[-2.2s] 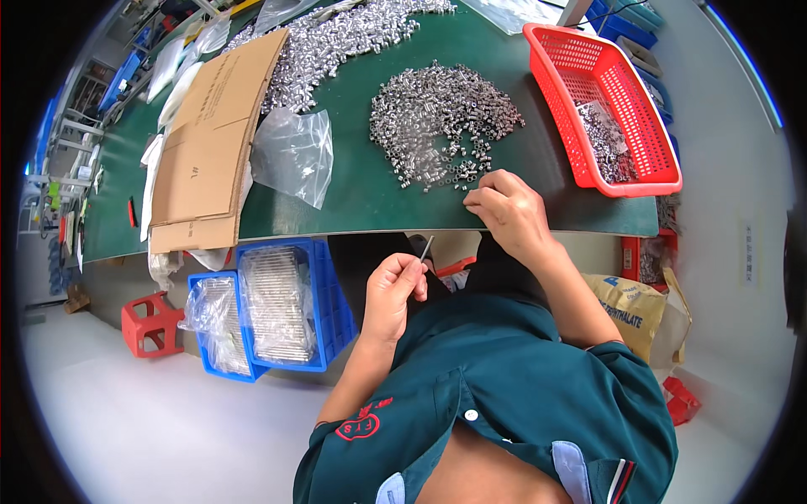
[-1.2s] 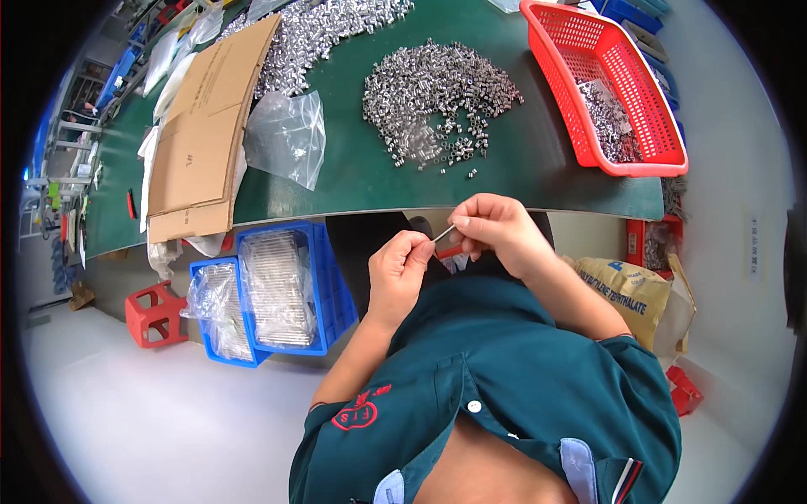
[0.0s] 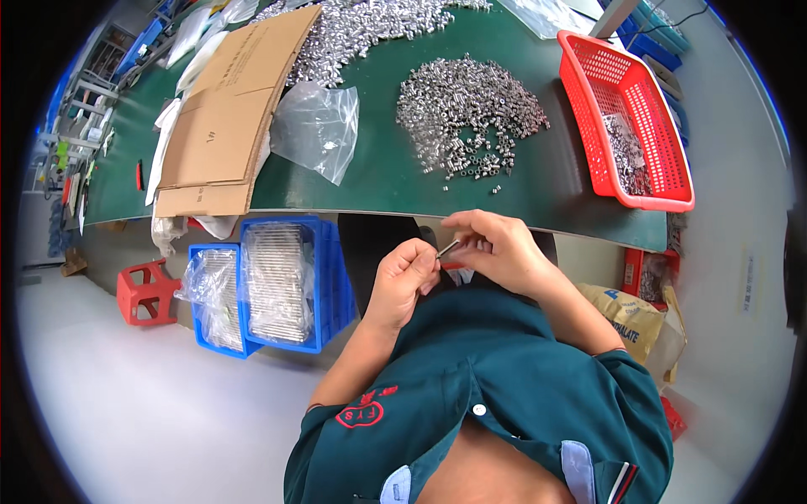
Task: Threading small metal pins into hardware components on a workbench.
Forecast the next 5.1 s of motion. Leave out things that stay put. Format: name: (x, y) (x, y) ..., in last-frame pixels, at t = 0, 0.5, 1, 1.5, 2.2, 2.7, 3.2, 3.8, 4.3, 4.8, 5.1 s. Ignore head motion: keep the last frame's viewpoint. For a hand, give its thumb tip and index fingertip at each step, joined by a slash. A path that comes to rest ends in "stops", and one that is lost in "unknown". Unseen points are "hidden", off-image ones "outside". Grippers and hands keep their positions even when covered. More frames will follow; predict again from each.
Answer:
thin metal rod: (446, 249) (429, 245) (433, 241) (444, 240) (468, 245) (457, 241) (470, 239) (468, 250) (459, 246) (461, 251) (466, 249)
small metal ring: hidden hidden hidden hidden (495, 191) (495, 191) (489, 229) (488, 244) (474, 239) hidden hidden
left hand: (428, 250)/(432, 266) (412, 250)/(418, 263) (417, 248)/(423, 260) (428, 242)/(434, 255) (454, 248)/(455, 264) (443, 245)/(444, 261) (454, 242)/(454, 256) (450, 250)/(448, 263) stops
right hand: (461, 250)/(452, 225) (455, 200)/(454, 191) (468, 201)/(470, 191) (462, 227)/(459, 221) (499, 231)/(495, 217) (506, 195)/(504, 185) (501, 221)/(496, 223) (493, 235)/(488, 238) (478, 238)/(474, 237) (476, 250)/(477, 242) (471, 261)/(466, 247)

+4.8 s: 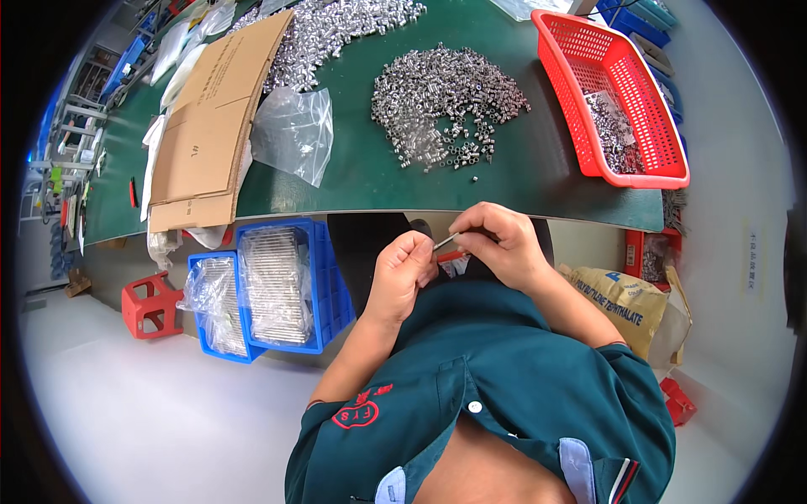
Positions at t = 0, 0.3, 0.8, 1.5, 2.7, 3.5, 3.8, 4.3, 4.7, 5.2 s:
thin metal rod: (444, 243) (450, 240) (438, 233) (445, 236) (431, 231) (440, 231) (442, 237) (440, 239) (439, 247) (416, 229)
small metal ring: (474, 179) (474, 179) (468, 198) (459, 228) hidden hidden hidden hidden hidden hidden
left hand: (428, 240)/(430, 257) (429, 239)/(431, 256) (422, 237)/(425, 253) (428, 240)/(429, 253) (412, 236)/(418, 251) (422, 235)/(426, 249) (424, 240)/(427, 254) (423, 243)/(426, 255) (421, 246)/(425, 262) (399, 236)/(407, 249)
right hand: (459, 241)/(459, 233) (455, 252)/(449, 238) (483, 183)/(481, 174) (465, 217)/(459, 223) (469, 180)/(468, 169) (460, 226)/(460, 218) (461, 234)/(462, 223) (457, 237)/(459, 228) (457, 245)/(455, 235) (450, 188)/(445, 173)

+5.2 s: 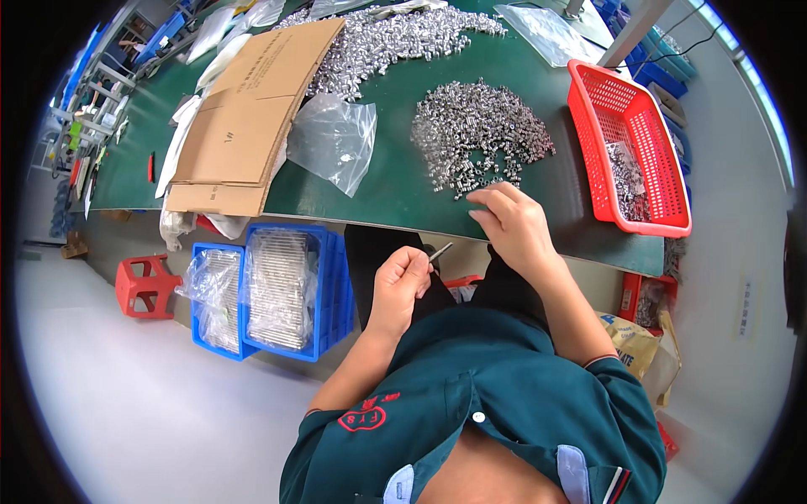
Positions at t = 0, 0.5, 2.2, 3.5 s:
thin metal rod: (440, 251) (440, 256) (452, 256) (461, 258)
left hand: (424, 255)/(429, 268) (422, 258)/(428, 272) (435, 258)/(439, 272) (446, 257)/(448, 273)
right hand: (477, 217)/(474, 202) (469, 207)/(466, 203) (496, 220)/(493, 209) (512, 221)/(513, 210)

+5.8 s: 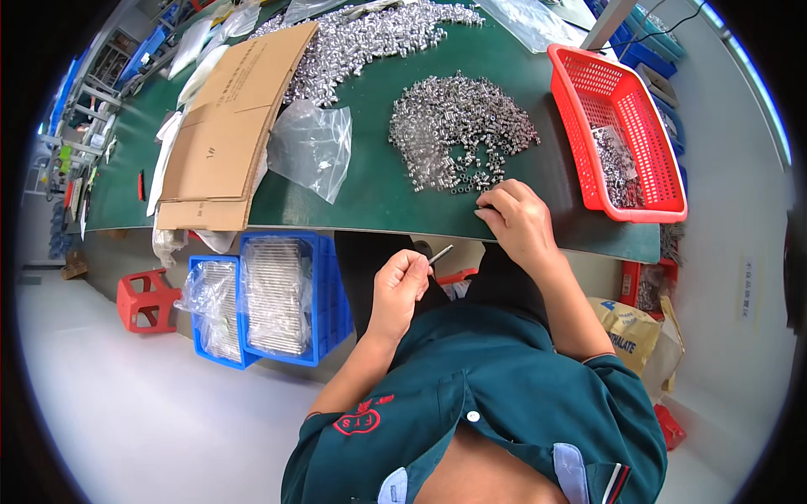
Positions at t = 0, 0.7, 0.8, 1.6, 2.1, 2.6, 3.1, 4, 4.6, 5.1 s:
thin metal rod: (440, 255) (441, 253) (442, 253) (449, 261) (449, 267) (531, 198) (589, 148) (420, 248) (435, 249) (444, 256)
right hand: (486, 210)/(489, 202) (495, 214)/(498, 205) (486, 231)/(488, 222) (466, 257)/(467, 250) (469, 259)/(466, 252) (538, 216)/(537, 189) (622, 160)/(624, 148) (465, 205)/(465, 195) (474, 212)/(474, 215) (467, 236)/(464, 241)

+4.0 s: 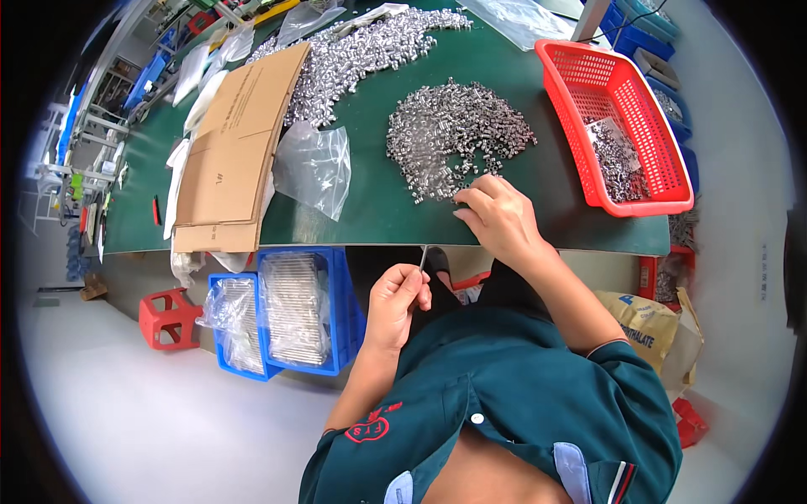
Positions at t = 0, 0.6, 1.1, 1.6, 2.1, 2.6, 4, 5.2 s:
thin metal rod: (424, 257) (439, 258) (448, 264) (445, 264) (448, 270) (431, 262) (449, 259) hidden
left hand: (416, 271)/(422, 279) (429, 268)/(435, 275) (437, 275)/(437, 281) (433, 273)/(435, 280) (433, 274)/(438, 286) (418, 273)/(423, 284) (434, 265)/(437, 276) unknown
right hand: (465, 211)/(464, 202) (473, 219)/(474, 222) (467, 243)/(465, 248) (458, 250)/(452, 254) (448, 278)/(438, 271) (460, 211)/(458, 202) (465, 250)/(461, 239) (479, 207)/(475, 200)

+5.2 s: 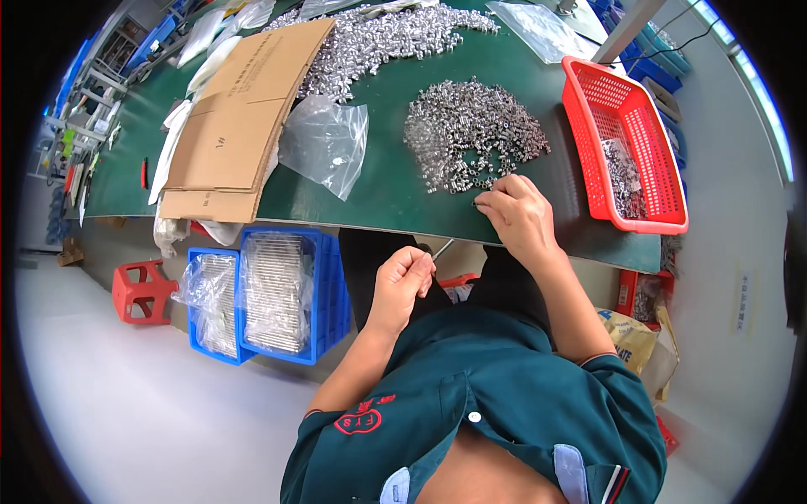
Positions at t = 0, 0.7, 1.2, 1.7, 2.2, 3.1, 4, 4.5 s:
small metal ring: hidden (473, 207) (473, 207) (473, 207) (473, 207) (473, 207) (467, 253) hidden
right hand: (489, 206)/(486, 198) (484, 231)/(487, 225) (475, 250)/(475, 247) (477, 254)/(478, 247) (476, 259)/(478, 252) (496, 217)/(496, 208) (475, 251)/(475, 245) (479, 258)/(483, 253)

